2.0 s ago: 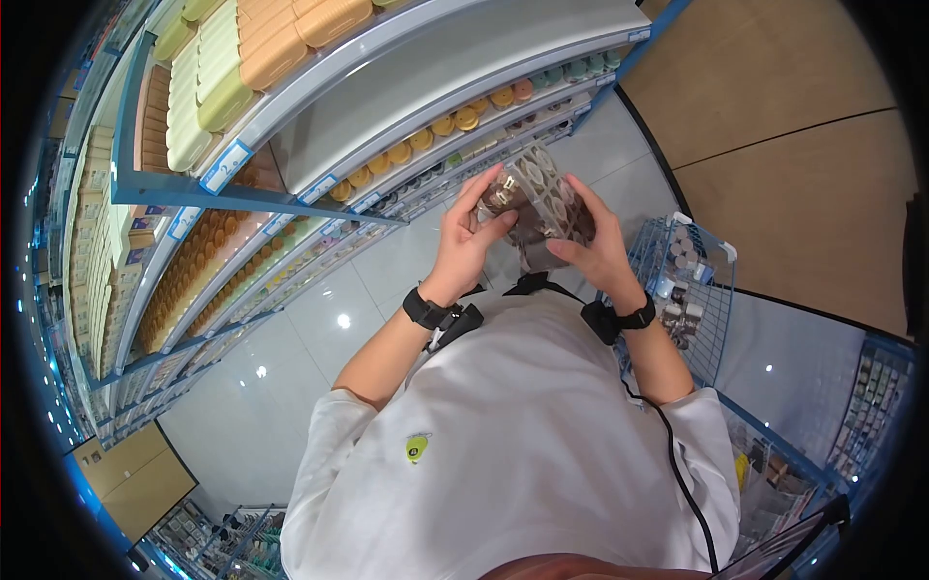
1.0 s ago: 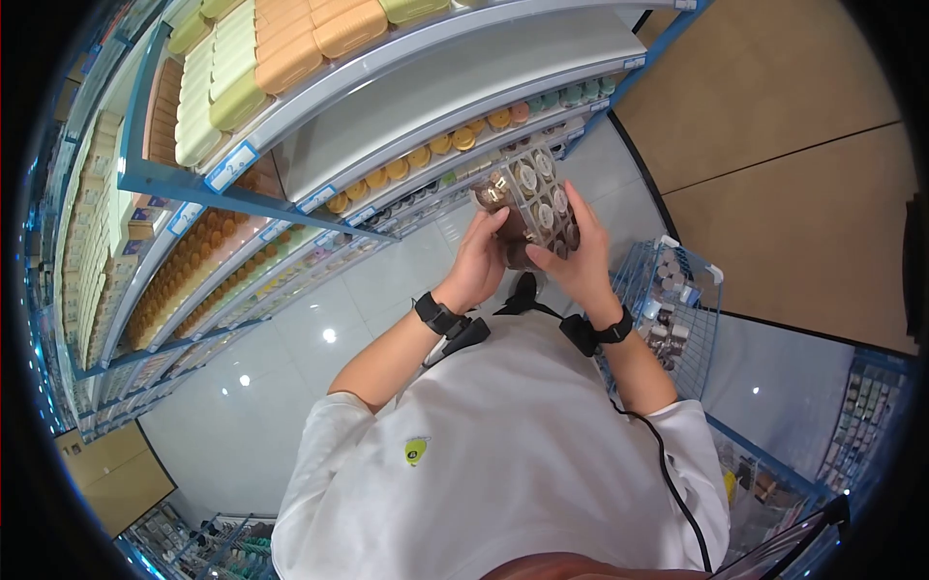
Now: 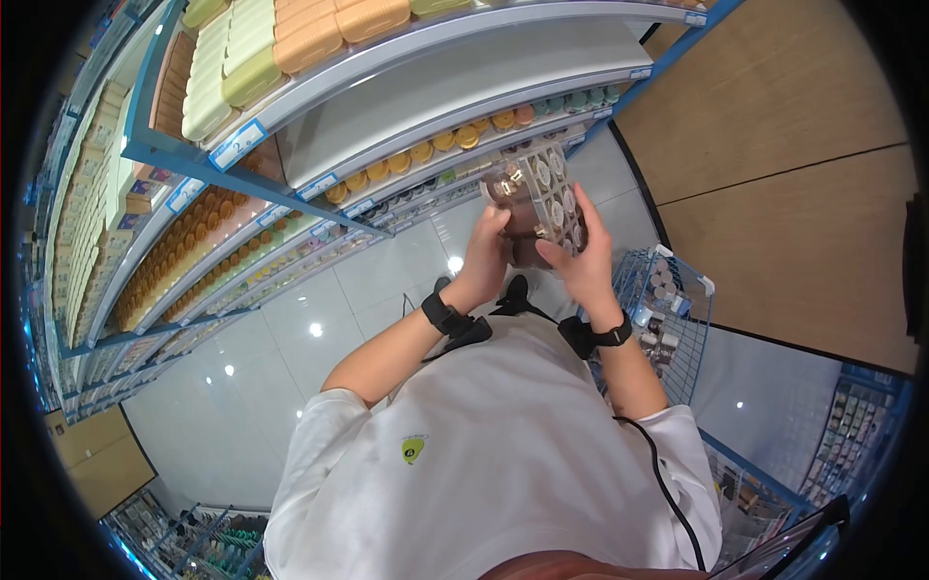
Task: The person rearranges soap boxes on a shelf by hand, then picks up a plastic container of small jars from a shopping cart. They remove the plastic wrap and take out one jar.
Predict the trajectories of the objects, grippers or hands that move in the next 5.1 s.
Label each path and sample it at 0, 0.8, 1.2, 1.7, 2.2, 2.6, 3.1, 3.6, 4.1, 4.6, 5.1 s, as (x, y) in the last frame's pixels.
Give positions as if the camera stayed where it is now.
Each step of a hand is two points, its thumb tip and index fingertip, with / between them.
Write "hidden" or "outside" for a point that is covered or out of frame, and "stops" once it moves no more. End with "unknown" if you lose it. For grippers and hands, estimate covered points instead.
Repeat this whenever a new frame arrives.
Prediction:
plastic-wrapped tray of small jars: (534, 202) (520, 196) (539, 210) (554, 245) (638, 268) (656, 266) (663, 268) (667, 263) (650, 261) (592, 256) (551, 247)
small white jar: hidden hidden hidden hidden hidden hidden hidden (678, 250) (665, 253) (617, 249) (580, 238)
left hand: (507, 209)/(522, 191) (508, 221)/(497, 181) (479, 222)/(457, 155) (498, 207)/(511, 218) (613, 235)/(610, 243) (637, 237)/(633, 245) (642, 232)/(637, 240) (632, 239)/(623, 240) (615, 216)/(617, 221) (565, 230)/(561, 214) (512, 232)/(507, 205)
right hand: (536, 243)/(576, 187) (557, 244)/(579, 171) (559, 239)/(578, 184) (584, 277)/(626, 237) (659, 293)/(681, 270) (676, 288)/(692, 262) (687, 291)/(699, 272) (687, 299)/(707, 286) (684, 291)/(694, 280) (630, 275)/(628, 270) (599, 265)/(597, 255)

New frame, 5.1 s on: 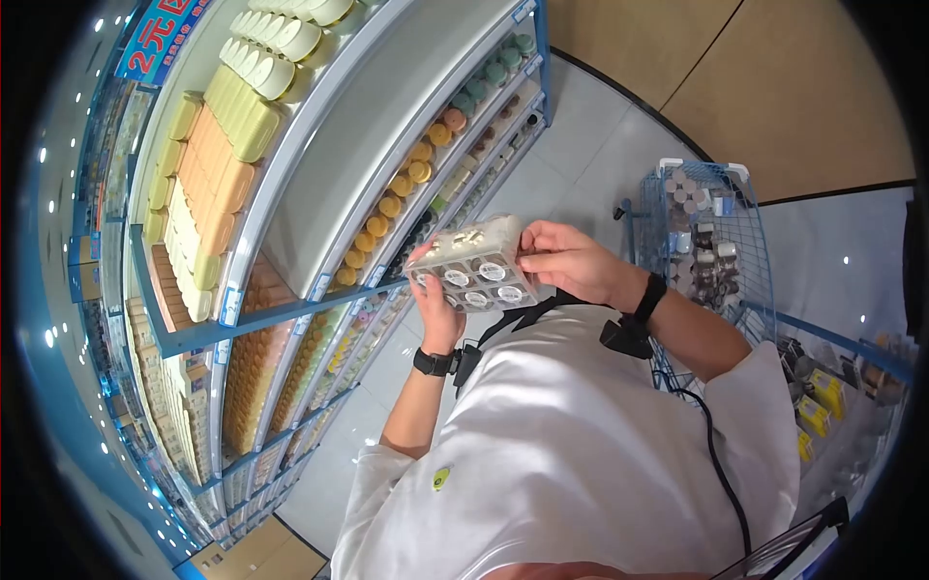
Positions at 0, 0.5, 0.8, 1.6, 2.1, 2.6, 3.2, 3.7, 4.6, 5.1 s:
plastic-wrapped tray of small jars: (472, 265) (446, 260) (445, 254) (447, 250) (442, 252) (446, 256) (450, 261) stops
small white jar: (499, 239) (470, 235) (469, 229) (468, 228) (461, 229) (466, 233) stops
left hand: (425, 275)/(428, 244) (398, 269)/(405, 241) (398, 263)/(405, 236) (395, 256)/(406, 231) (390, 257)/(404, 232) (394, 261)/(406, 235) (393, 262)/(412, 235) (394, 266)/(411, 237) (400, 269)/(418, 245) (399, 265)/(419, 243)
right hand: (525, 259)/(522, 248) (490, 252)/(490, 243) (486, 245)/(484, 238) (490, 224)/(485, 220) (480, 251)/(462, 236) (484, 242)/(468, 239) (499, 232)/(482, 230) (488, 256)/(470, 253) (494, 253)/(484, 253) (495, 244)/(488, 241)

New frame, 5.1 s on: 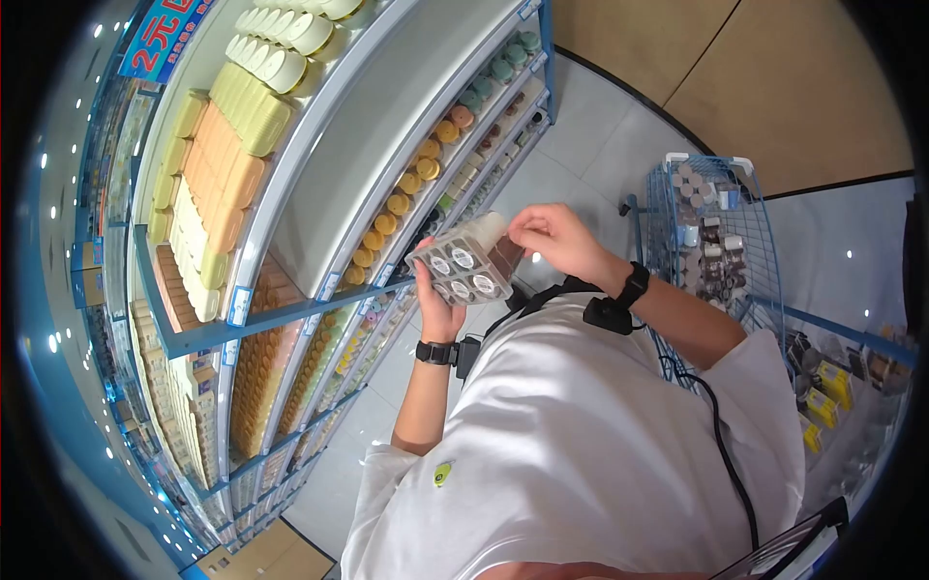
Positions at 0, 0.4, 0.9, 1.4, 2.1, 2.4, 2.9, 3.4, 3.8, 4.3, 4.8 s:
plastic-wrapped tray of small jars: (467, 260) (458, 260) (458, 259) (448, 250) (449, 248) (458, 237) (452, 225) (433, 218) (446, 230) (457, 267) (458, 276)
small brown jar: hidden hidden hidden hidden hidden (474, 217) (478, 208) (466, 191) (465, 195) (463, 229) (463, 231)
small white jar: (485, 232) (474, 232) (476, 230) (466, 218) (470, 216) (461, 194) (456, 187) (439, 177) hidden hidden hidden
left hand: (413, 260)/(432, 238) (407, 254)/(431, 234) (407, 254)/(442, 233) (396, 250)/(426, 230) (404, 247)/(439, 232) (420, 243)/(457, 229) (407, 240)/(448, 221) (389, 239)/(423, 216) (434, 259)/(435, 233) (453, 258)/(459, 242) (435, 264)/(462, 247)
right hand: (511, 236)/(504, 234) (499, 262)/(496, 251) (499, 260)/(504, 253) (492, 260)/(489, 244) (482, 252)/(476, 235) (476, 209)/(465, 200) (493, 199)/(485, 188) (478, 213)/(478, 202) (488, 197)/(490, 197) (481, 224)/(487, 222) (484, 227)/(483, 229)

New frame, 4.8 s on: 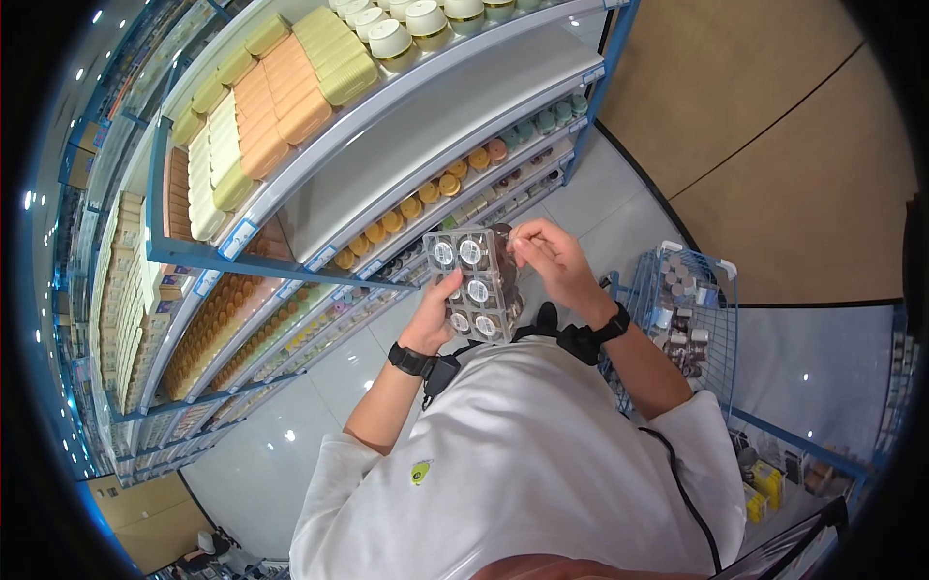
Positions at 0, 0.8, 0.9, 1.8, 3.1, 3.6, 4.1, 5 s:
plastic-wrapped tray of small jars: (473, 283) (476, 275) (473, 274) (426, 220) (404, 181) (395, 175) (393, 168) (414, 168)
small brown jar: (486, 246) (491, 240) (489, 239) (432, 182) hidden hidden hidden (459, 100)
left hand: (453, 266)/(478, 260) (466, 263)/(472, 250) (463, 262)/(472, 250) (388, 208)/(424, 199) (383, 154)/(399, 158) (380, 160)/(387, 160) (381, 185)/(370, 162) (414, 190)/(412, 157)
right hand: (517, 246)/(514, 248) (511, 222)/(504, 220) (508, 220)/(498, 215) (435, 191)/(414, 168) (457, 111)/(458, 93) (467, 104)/(473, 84) (423, 116)/(417, 135) (436, 136)/(435, 149)

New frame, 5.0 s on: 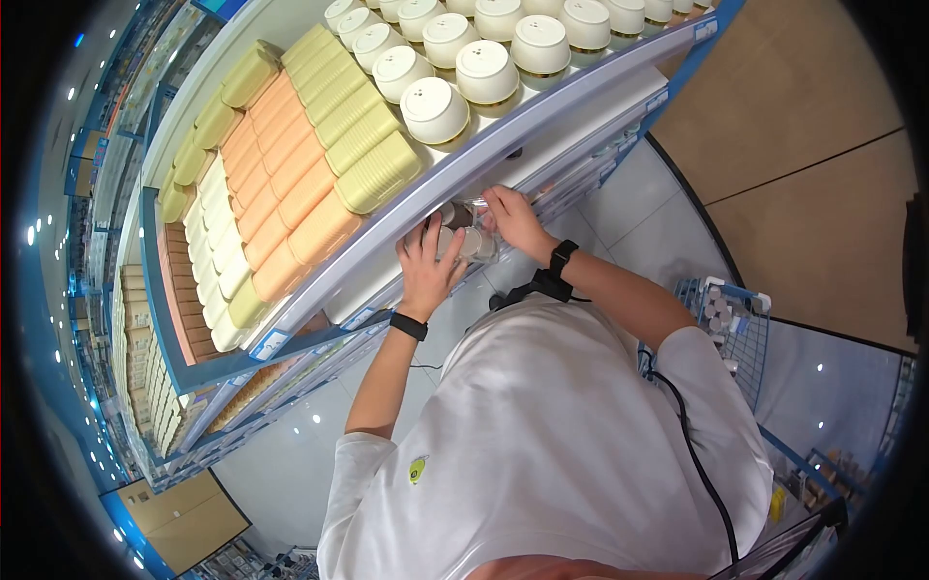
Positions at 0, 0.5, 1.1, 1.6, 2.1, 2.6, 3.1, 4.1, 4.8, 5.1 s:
plastic-wrapped tray of small jars: (462, 235) (452, 225) (461, 226) (465, 228) (460, 248) (486, 301) (559, 379) (502, 362) (516, 351) (518, 373)
small white jar: (482, 245) (466, 237) (474, 238) (478, 234) (471, 260) (518, 319) (593, 384) (538, 357) (552, 343) (548, 343)
left hand: (463, 260)/(461, 230) (443, 249)/(436, 190) (450, 250)/(448, 196) (451, 255)/(441, 203) (450, 268)/(435, 225) (496, 350)/(436, 273) (550, 399)/(522, 344) (475, 373)/(473, 341) (486, 357)/(494, 332) (483, 354)/(498, 334)
right hand: (486, 193)/(483, 205) (483, 185)/(481, 184) (478, 195)/(474, 192) (484, 178)/(476, 185) (466, 212)/(464, 222) (523, 266)/(511, 266) (589, 333)/(575, 338) (585, 369)/(579, 357) (559, 408)/(570, 406) (546, 414)/(561, 403)

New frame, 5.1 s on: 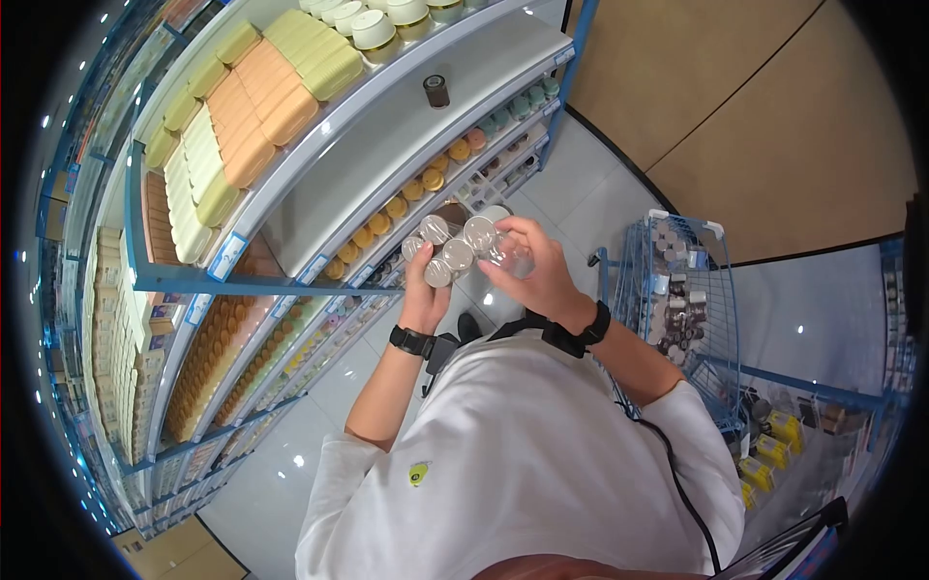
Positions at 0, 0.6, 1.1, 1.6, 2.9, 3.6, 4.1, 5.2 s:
plastic-wrapped tray of small jars: (456, 244) (441, 244) (437, 250) (436, 250) (436, 256) (424, 256) (406, 266) (422, 269)
small white jar: (485, 229) (470, 227) (474, 227) (485, 201) (511, 168) (488, 188) (476, 177) (529, 180)
left hand: (424, 243)/(437, 231) (409, 249)/(424, 235) (413, 250)/(430, 238) (410, 249)/(426, 236) (405, 257)/(420, 239) (394, 260)/(410, 242) (377, 272)/(393, 253) (394, 275)/(410, 256)
right hand: (487, 265)/(497, 244) (495, 241)/(488, 198) (486, 248)/(467, 208) (486, 215)/(477, 172) (520, 161)/(510, 145) (487, 207)/(493, 146) (484, 167)/(471, 139) (543, 152)/(499, 152)

